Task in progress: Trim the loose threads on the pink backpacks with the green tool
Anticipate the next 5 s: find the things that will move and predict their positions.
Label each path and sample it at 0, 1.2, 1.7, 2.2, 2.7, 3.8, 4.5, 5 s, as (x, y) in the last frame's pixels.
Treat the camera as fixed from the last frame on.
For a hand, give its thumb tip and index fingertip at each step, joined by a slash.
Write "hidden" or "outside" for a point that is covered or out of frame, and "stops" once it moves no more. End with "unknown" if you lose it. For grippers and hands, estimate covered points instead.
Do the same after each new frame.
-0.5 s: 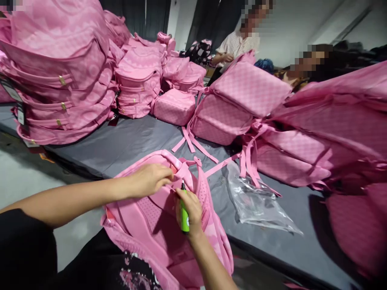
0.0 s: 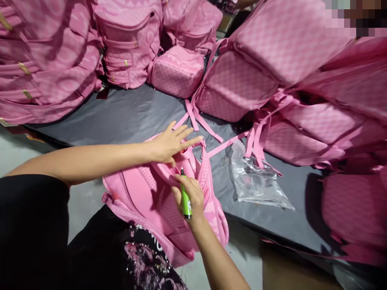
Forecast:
green pen-shaped trimming tool: (186, 199) (194, 175) (198, 174) (196, 175) (186, 167) (187, 169) (187, 167) (182, 164)
pink backpack: (164, 197) (167, 184) (167, 180) (168, 181) (168, 181) (172, 184) (177, 186) (179, 185)
left hand: (175, 163)/(200, 138) (181, 154)/(196, 141) (181, 155)/(197, 142) (182, 155)/(197, 142) (176, 152)/(195, 140) (170, 154)/(194, 138) (170, 143)/(193, 138) (168, 142)/(192, 135)
right hand: (174, 187)/(175, 175) (186, 172)/(184, 167) (189, 173)/(186, 167) (185, 169)/(184, 167) (180, 164)/(181, 160) (181, 164)/(180, 161) (180, 164)/(181, 158) (175, 158)/(174, 153)

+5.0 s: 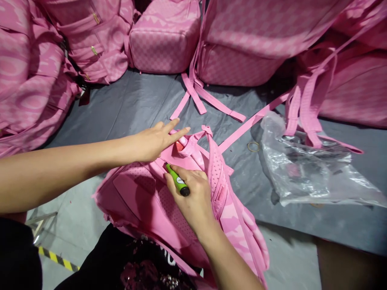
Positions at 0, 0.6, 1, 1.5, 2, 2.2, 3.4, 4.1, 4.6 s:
green pen-shaped trimming tool: (177, 180) (168, 171) (171, 174) (173, 174) (161, 164) (183, 175) (346, 222) (209, 176) (167, 174)
pink backpack: (178, 208) (179, 205) (181, 202) (178, 203) (155, 194) (158, 195) (176, 216) (161, 231) (154, 224)
left hand: (156, 148)/(188, 130) (156, 147)/(182, 126) (157, 145)/(182, 126) (155, 146)/(181, 126) (154, 144)/(173, 124) (153, 143)/(172, 124) (153, 153)/(179, 128) (156, 173)/(156, 170) (140, 172)/(134, 142)
right hand: (165, 172)/(163, 165) (161, 169)/(159, 162) (162, 170)/(157, 162) (159, 169)/(156, 162) (151, 164)/(153, 161) (172, 173)/(168, 167) (335, 179)/(334, 191) (193, 172)/(187, 167) (166, 175)/(164, 179)

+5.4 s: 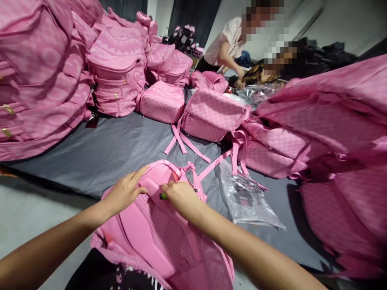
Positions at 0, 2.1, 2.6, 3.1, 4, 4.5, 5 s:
green pen-shaped trimming tool: (164, 195) hidden hidden (178, 234) (189, 213) (186, 215) (228, 239)
pink backpack: (33, 44) outside hidden (140, 232) (143, 211) (149, 216) (146, 204)
left hand: (145, 188)/(149, 167) (50, 53)/(12, 34) unknown

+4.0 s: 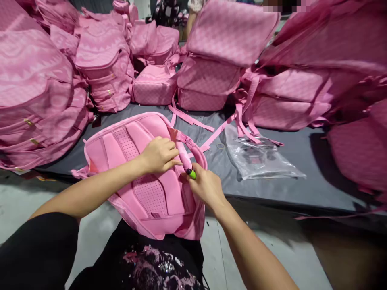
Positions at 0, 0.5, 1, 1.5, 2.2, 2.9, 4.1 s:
green pen-shaped trimming tool: (191, 173) (191, 179) (224, 181) (204, 179) (202, 178) (202, 177) (185, 185)
pink backpack: (145, 173) (152, 177) (149, 170) (145, 167) (144, 167) (145, 167) (165, 198)
left hand: (184, 165)/(172, 159) (160, 149)/(153, 141) (180, 174)/(174, 167) (180, 171)/(176, 173) (179, 170)/(176, 171) (178, 170)/(176, 172) (168, 163)/(175, 145)
right hand: (186, 174)/(189, 173) (186, 179)/(190, 178) (221, 170)/(205, 169) (187, 172)/(188, 172) (186, 170)/(187, 172) (186, 169)/(186, 171) (172, 178)/(171, 168)

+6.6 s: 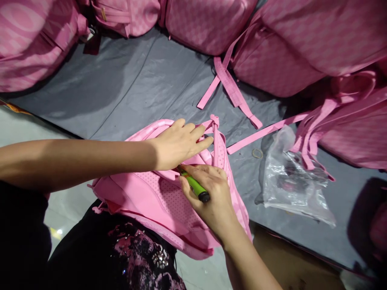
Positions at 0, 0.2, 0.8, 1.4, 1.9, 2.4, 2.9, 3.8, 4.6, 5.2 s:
green pen-shaped trimming tool: (195, 185) (196, 187) (195, 185) (185, 185) (176, 179) (215, 167) (179, 127) (178, 170) (165, 171) (167, 169)
pink backpack: (169, 189) (170, 190) (171, 195) (180, 206) (181, 204) (182, 209) (178, 204) (174, 204) (172, 200) (169, 200)
left hand: (189, 150)/(209, 138) (187, 147)/(209, 138) (184, 150)/(213, 141) (151, 153)/(195, 125) (153, 153)/(193, 125) (150, 153)/(194, 128) (150, 157)/(176, 120) (147, 146)/(178, 118) (144, 149)/(178, 118) (146, 145)/(170, 119)
right hand: (183, 178)/(181, 170) (183, 178)/(182, 172) (181, 176)/(179, 171) (175, 179)/(174, 168) (165, 174)/(164, 163) (189, 164)/(198, 143) (161, 146)/(168, 117) (171, 170)/(164, 161) (162, 171)/(156, 159) (158, 171)/(149, 159)

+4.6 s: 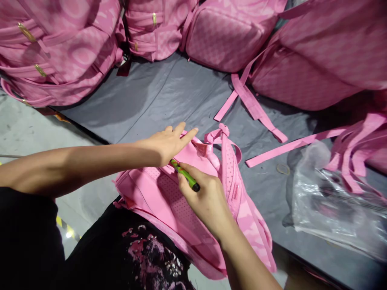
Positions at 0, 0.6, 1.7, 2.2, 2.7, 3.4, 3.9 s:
green pen-shaped trimming tool: (186, 176) (187, 175) (382, 269) hidden hidden (320, 270) (270, 194)
pink backpack: (190, 205) (188, 206) (193, 207) (195, 211) (175, 199) (205, 264) (181, 213)
small black card: hidden hidden hidden hidden hidden (248, 217) (186, 164)
left hand: (166, 156)/(198, 130) (168, 152)/(191, 130) (168, 151)/(192, 132) (167, 151)/(193, 133) (169, 145)/(189, 129) (232, 209)/(215, 219) (159, 171)/(154, 143)
right hand: (183, 176)/(177, 165) (179, 176)/(171, 164) (335, 209)/(330, 205) (342, 208)/(337, 213) unknown

